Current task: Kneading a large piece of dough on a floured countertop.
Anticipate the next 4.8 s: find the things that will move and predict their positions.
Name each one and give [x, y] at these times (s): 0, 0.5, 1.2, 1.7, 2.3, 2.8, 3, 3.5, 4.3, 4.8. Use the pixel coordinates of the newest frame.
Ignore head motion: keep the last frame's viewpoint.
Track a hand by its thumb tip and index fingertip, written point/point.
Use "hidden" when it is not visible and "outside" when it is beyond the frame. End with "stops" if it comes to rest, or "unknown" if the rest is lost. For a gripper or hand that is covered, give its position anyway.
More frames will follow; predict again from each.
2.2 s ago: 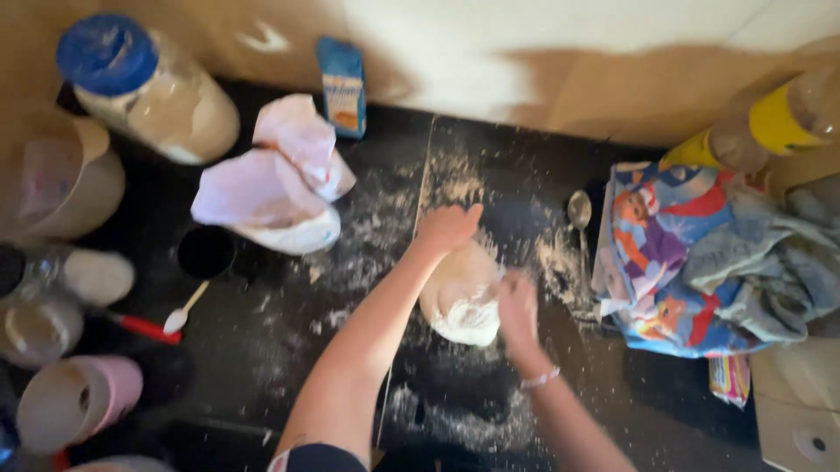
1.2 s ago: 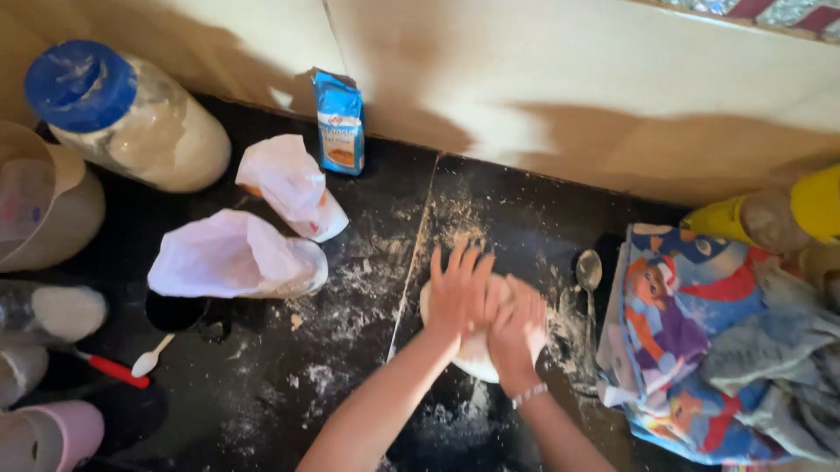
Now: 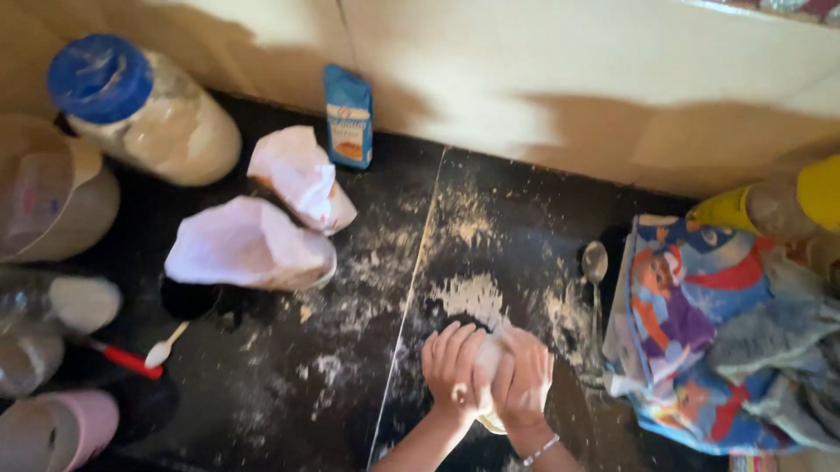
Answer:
large piece of pale dough: [487, 374] [485, 305] [483, 422] [491, 323] [488, 377] [492, 384] [495, 340] [480, 336] [491, 342] [471, 329]
left hand: [485, 362]/[482, 332] [481, 215]/[495, 224] [492, 457]/[485, 464] [495, 276]/[488, 298] [513, 308]/[505, 340] [484, 374]/[485, 343] [493, 295]/[492, 281] [514, 252]/[483, 270] [509, 325]/[494, 332] [505, 240]/[483, 255]
right hand: [516, 352]/[502, 335] [527, 265]/[523, 279] [485, 467]/[480, 423] [504, 294]/[501, 275] [516, 316]/[506, 315] [521, 336]/[513, 318] [528, 274]/[519, 270] [524, 334]/[515, 335] [517, 320]/[513, 301] [513, 340]/[510, 349]

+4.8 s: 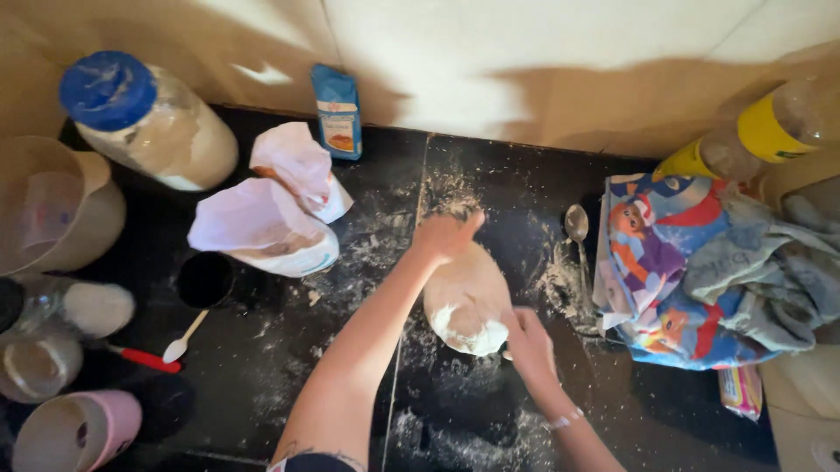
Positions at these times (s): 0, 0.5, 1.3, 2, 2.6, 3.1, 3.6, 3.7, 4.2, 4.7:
large piece of pale dough: [467, 298] [479, 333] [482, 274] [484, 295] [480, 316] [485, 293] [480, 306] [479, 295] [497, 316] [475, 291]
left hand: [489, 208]/[471, 230] [480, 368]/[476, 367] [492, 254]/[485, 259] [473, 335]/[486, 323] [514, 387]/[500, 338] [507, 385]/[496, 320] [512, 397]/[497, 338] [512, 399]/[499, 328] [509, 396]/[496, 347] [504, 397]/[493, 333]
right hand: [508, 302]/[506, 314] [489, 349]/[501, 360] [513, 233]/[514, 236] [494, 243]/[502, 246] [470, 300]/[476, 313] [469, 208]/[479, 226] [447, 277]/[459, 292] [447, 252]/[451, 263] [466, 338]/[501, 348] [401, 253]/[415, 254]

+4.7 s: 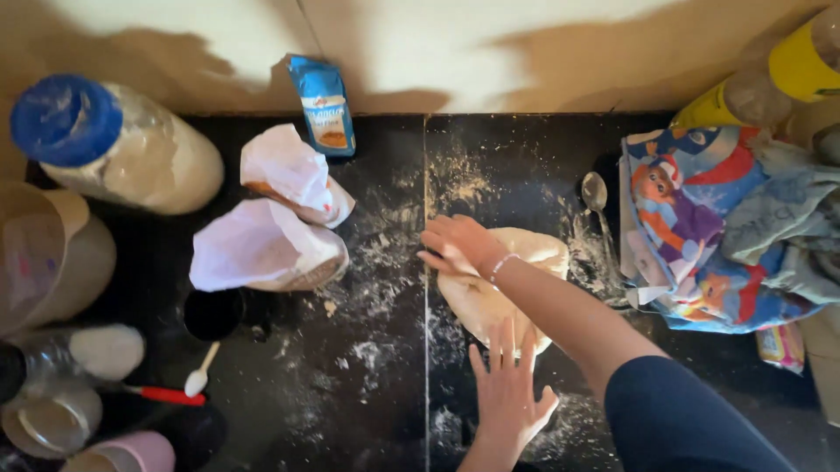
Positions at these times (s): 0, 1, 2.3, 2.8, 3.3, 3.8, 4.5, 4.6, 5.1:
large piece of pale dough: [504, 287] [512, 292] [510, 321] [498, 286] [516, 310] [494, 290] [502, 297] [497, 290] [535, 315]
left hand: [549, 393]/[530, 329] [499, 340]/[492, 325] [553, 416]/[531, 350] [549, 402]/[527, 336] [552, 410]/[525, 350] [547, 404]/[523, 340] [546, 416]/[519, 346] [545, 413]/[520, 344] [455, 386]/[466, 381]
right hand: [421, 257]/[435, 255] [497, 210]/[505, 221] [492, 306]/[513, 334] [458, 191]/[465, 202] [493, 327]/[523, 335] [418, 243]/[424, 247] [428, 285]/[446, 295] [407, 263]/[422, 268] [514, 347]/[540, 354]

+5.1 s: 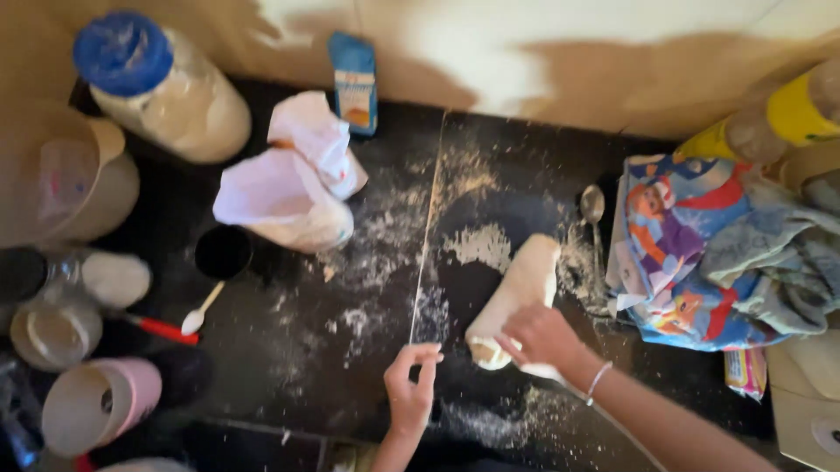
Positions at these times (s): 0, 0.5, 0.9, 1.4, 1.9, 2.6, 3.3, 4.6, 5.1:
large piece of pale dough: [517, 302] [487, 273] [518, 304] [506, 339] [482, 286] [480, 300] [503, 319] [493, 307] [503, 302]
left hand: [431, 350]/[442, 347] [418, 366]/[430, 361] [497, 386]/[485, 324] [513, 366]/[490, 335] [503, 377]/[480, 342] [454, 336]/[443, 309] [487, 291]/[483, 272] [496, 305]/[488, 317] [508, 295]/[489, 280]
right hand: [492, 328]/[516, 339] [399, 246]/[419, 248] [512, 347]/[517, 347] [484, 280]/[501, 304] [450, 181]/[457, 190] [456, 245]/[468, 268] [492, 334]/[495, 329] [518, 331]/[508, 330] [517, 298]/[515, 287]

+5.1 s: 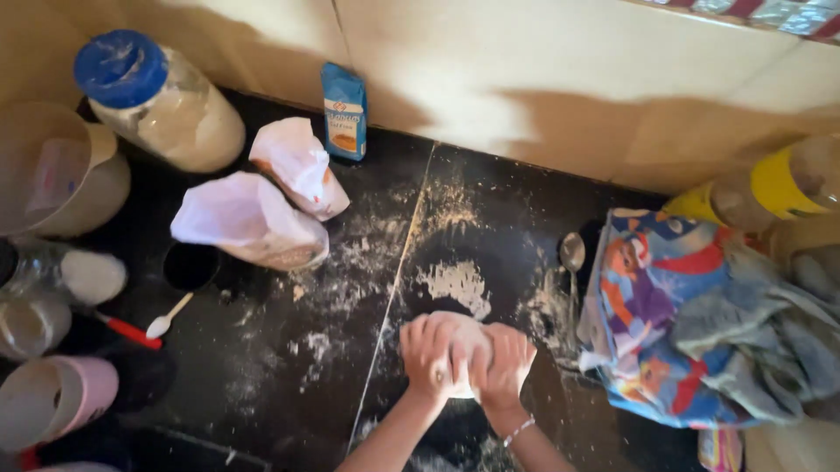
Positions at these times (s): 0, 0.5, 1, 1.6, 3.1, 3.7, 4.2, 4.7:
large piece of pale dough: [466, 351] [465, 304] [465, 343] [481, 306] [439, 362] [460, 308] [453, 349] [456, 329]
left hand: [470, 345]/[455, 326] [473, 233]/[458, 248] [488, 322]/[480, 318] [526, 236]/[500, 244] [442, 338]/[435, 337] [459, 265]/[454, 239] [468, 353]/[455, 348] [464, 300]/[456, 296]
right hand: [481, 349]/[482, 337] [457, 310]/[486, 292] [462, 370]/[463, 366] [471, 344]/[487, 357] [444, 352]/[449, 328] [481, 277]/[485, 253] [468, 371]/[468, 344] [470, 304]/[477, 313]

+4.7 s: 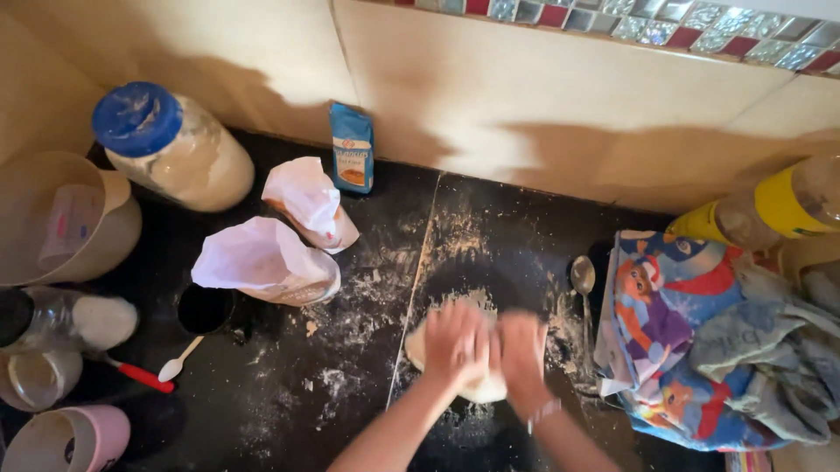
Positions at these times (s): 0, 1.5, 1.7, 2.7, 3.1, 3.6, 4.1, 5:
large piece of pale dough: [475, 354] [479, 331] [467, 401] [476, 339] [460, 440] [476, 351] [457, 405] [366, 421]
left hand: [482, 324]/[473, 321] [491, 290]/[484, 290] [486, 411]/[475, 411] [494, 301]/[482, 307] outside [491, 291]/[484, 303] [466, 434]/[448, 390] [363, 434]/[328, 397]
right hand: [487, 328]/[494, 337] [504, 300]/[504, 308] [494, 424]/[495, 418] [502, 306]/[509, 314] outside [514, 315]/[515, 326] [479, 317]/[466, 333] [252, 270]/[287, 226]

